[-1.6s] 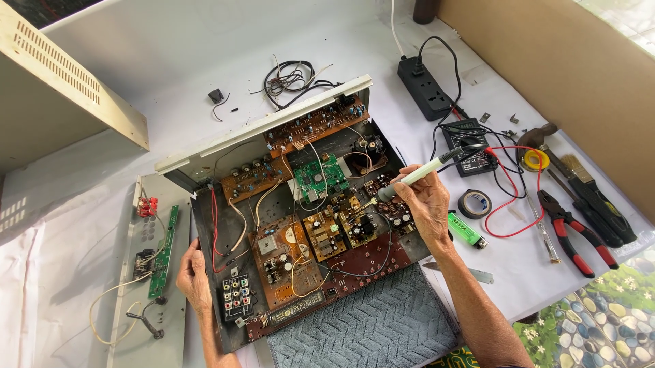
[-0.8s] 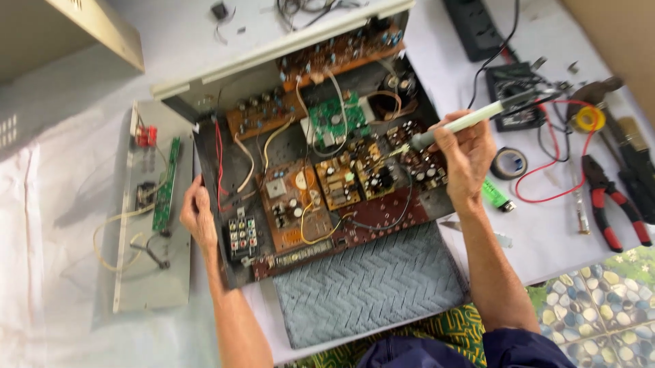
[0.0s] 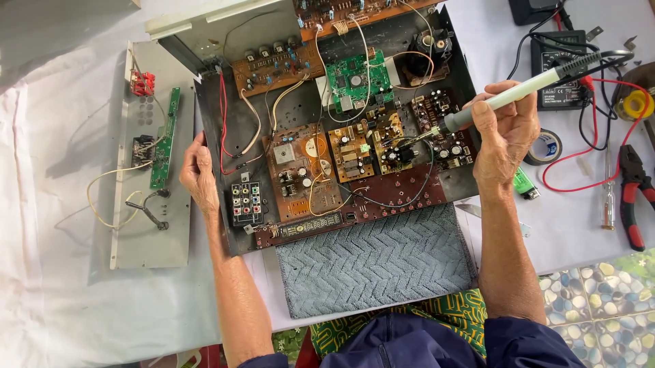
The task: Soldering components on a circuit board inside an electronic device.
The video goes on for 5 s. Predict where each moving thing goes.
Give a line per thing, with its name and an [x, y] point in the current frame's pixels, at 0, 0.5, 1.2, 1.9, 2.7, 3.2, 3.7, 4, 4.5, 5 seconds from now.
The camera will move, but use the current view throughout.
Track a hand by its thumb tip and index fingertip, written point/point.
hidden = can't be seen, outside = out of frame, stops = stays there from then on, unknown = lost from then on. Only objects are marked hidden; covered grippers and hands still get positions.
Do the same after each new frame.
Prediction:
soldering iron with white and grey handle: [497, 101] [514, 101] [507, 105] [507, 110] [498, 116] stops
right hand: [480, 101]/[490, 94] [496, 99]/[508, 90] [487, 104]/[502, 90] [472, 112]/[490, 94] stops

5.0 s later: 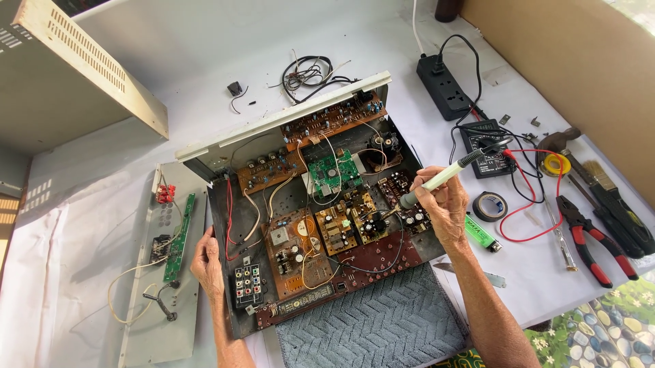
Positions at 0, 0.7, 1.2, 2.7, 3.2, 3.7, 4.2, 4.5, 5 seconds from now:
soldering iron with white and grey handle: [432, 184] [431, 184] [431, 186] [419, 189] [415, 191] [414, 190] [410, 191] [407, 192] [404, 192]
right hand: [415, 186]/[420, 172] [415, 187]/[419, 174] [415, 186]/[418, 173] [408, 190]/[413, 182] [402, 192]/[409, 183] [401, 191]/[409, 183] [399, 192]/[406, 184] [395, 193]/[404, 185] [393, 194]/[401, 185]

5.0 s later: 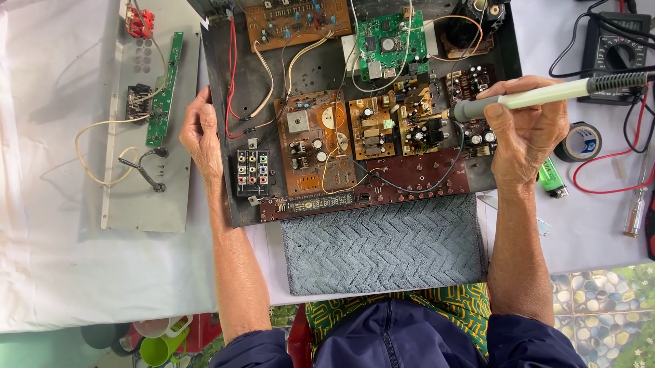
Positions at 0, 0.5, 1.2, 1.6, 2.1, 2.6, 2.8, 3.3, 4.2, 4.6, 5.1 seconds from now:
soldering iron with white and grey handle: [512, 101] [510, 100] [509, 99] [518, 95] [518, 96] [520, 97] [527, 95] [516, 96] stops
right hand: [495, 99]/[510, 89] [492, 99]/[508, 88] [492, 98]/[508, 90] [504, 91]/[519, 87] [499, 93]/[515, 87] [505, 91]/[523, 86] [506, 91]/[523, 86] [499, 93]/[514, 85] stops

